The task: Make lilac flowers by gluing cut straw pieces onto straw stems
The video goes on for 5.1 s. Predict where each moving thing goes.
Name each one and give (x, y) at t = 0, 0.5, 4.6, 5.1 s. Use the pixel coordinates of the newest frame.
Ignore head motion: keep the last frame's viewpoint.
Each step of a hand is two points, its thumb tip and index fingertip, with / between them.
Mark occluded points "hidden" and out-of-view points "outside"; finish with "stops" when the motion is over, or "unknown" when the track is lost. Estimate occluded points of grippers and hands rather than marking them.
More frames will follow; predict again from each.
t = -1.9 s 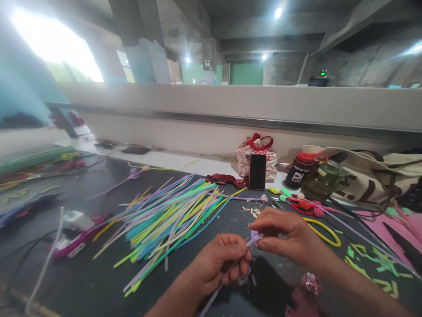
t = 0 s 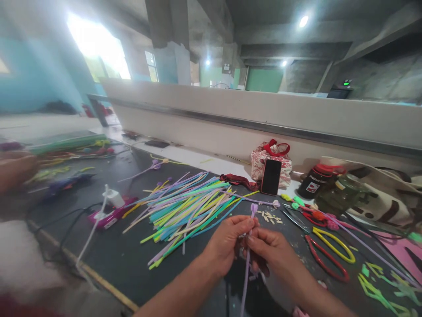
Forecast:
purple straw stem with lilac flower head: (248, 258) (228, 256) (248, 260) (247, 266)
pink hot glue gun: (302, 311) outside hidden hidden
left hand: (255, 221)/(256, 225) (251, 218)/(249, 220) (261, 236)/(254, 236) (257, 224)/(253, 229)
right hand: (246, 234)/(250, 253) (293, 296)/(296, 312) unknown

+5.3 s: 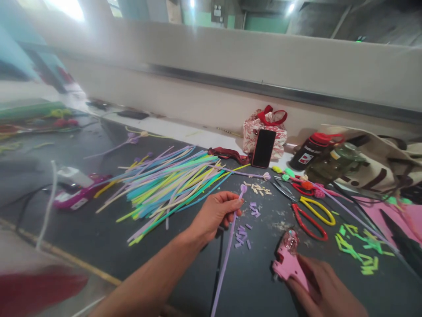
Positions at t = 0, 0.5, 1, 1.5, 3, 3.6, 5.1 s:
purple straw stem with lilac flower head: (230, 241) (225, 244) (225, 240) (229, 237) (226, 229) (221, 232) (217, 233)
pink hot glue gun: (291, 264) (276, 262) stops
small cut purple straw piece: hidden hidden hidden (247, 206) (242, 199) hidden hidden
left hand: (244, 200)/(240, 205) (243, 201)/(239, 206) (243, 201)/(239, 207) (246, 203)/(240, 207) (242, 197)/(237, 204) (246, 204)/(242, 206) (245, 208)/(245, 214)
right hand: (295, 281)/(296, 260) (290, 233)/(288, 239) (254, 208)/(253, 210) (250, 207)/(250, 209) (246, 198)/(243, 202) (259, 203)/(260, 208) (257, 208)/(254, 212)

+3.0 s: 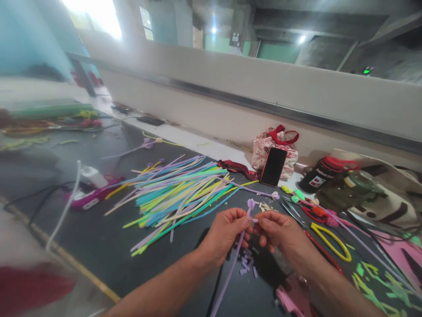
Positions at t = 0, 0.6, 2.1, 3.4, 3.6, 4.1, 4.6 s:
purple straw stem with lilac flower head: (237, 253) (230, 254) (226, 255) stops
left hand: (255, 219)/(249, 225) (259, 227)/(253, 228) (257, 230)/(255, 236) (258, 232)/(255, 238) stops
right hand: (258, 220)/(255, 224) (273, 227)/(273, 232) (270, 232)/(265, 236) (269, 232)/(264, 234) (269, 232)/(265, 235) stops

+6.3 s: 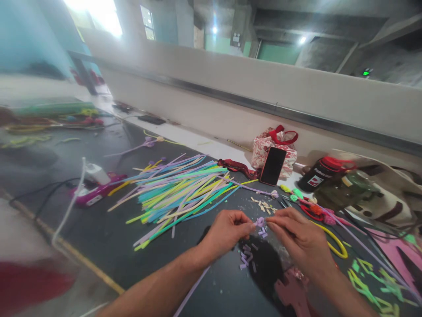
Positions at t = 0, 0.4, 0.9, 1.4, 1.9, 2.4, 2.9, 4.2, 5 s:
purple straw stem with lilac flower head: (223, 252) (224, 257) (226, 254) (228, 253) (230, 256) (228, 258) (228, 252) (223, 254) (217, 259)
left hand: (256, 226)/(252, 233) (260, 233)/(254, 237) (259, 232)/(253, 236) (259, 232)/(253, 237) (257, 235)/(254, 242) (256, 235)/(254, 242) (254, 226)/(252, 234) (255, 220)/(248, 226) (253, 219)/(247, 226)
right hand: (272, 227)/(265, 225) (276, 239)/(262, 215) (267, 234)/(263, 229) (269, 238)/(260, 221) (270, 243)/(257, 218) (268, 243)/(261, 233) (273, 233)/(265, 210) (259, 248)/(256, 249) (267, 250)/(261, 253)

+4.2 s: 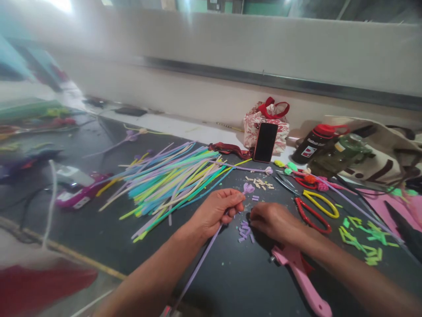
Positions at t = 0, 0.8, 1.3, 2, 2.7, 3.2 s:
purple straw stem with lilac flower head: (217, 232) (212, 238) (213, 240) (221, 234) (222, 229) (222, 230)
right hand: (255, 221)/(253, 223) (262, 222)/(257, 226) (248, 235)/(248, 237) (254, 208)/(255, 207) (244, 200)/(247, 204) (244, 199)/(247, 202)

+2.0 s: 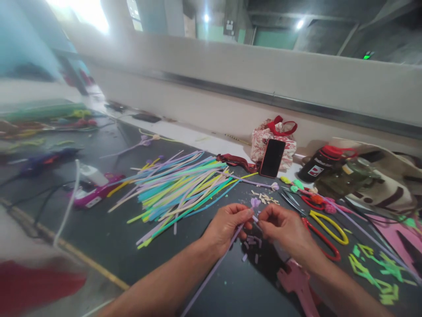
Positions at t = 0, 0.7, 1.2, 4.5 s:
right hand: (261, 224)/(262, 224) (252, 215)/(254, 220) (253, 215)/(255, 218) unknown

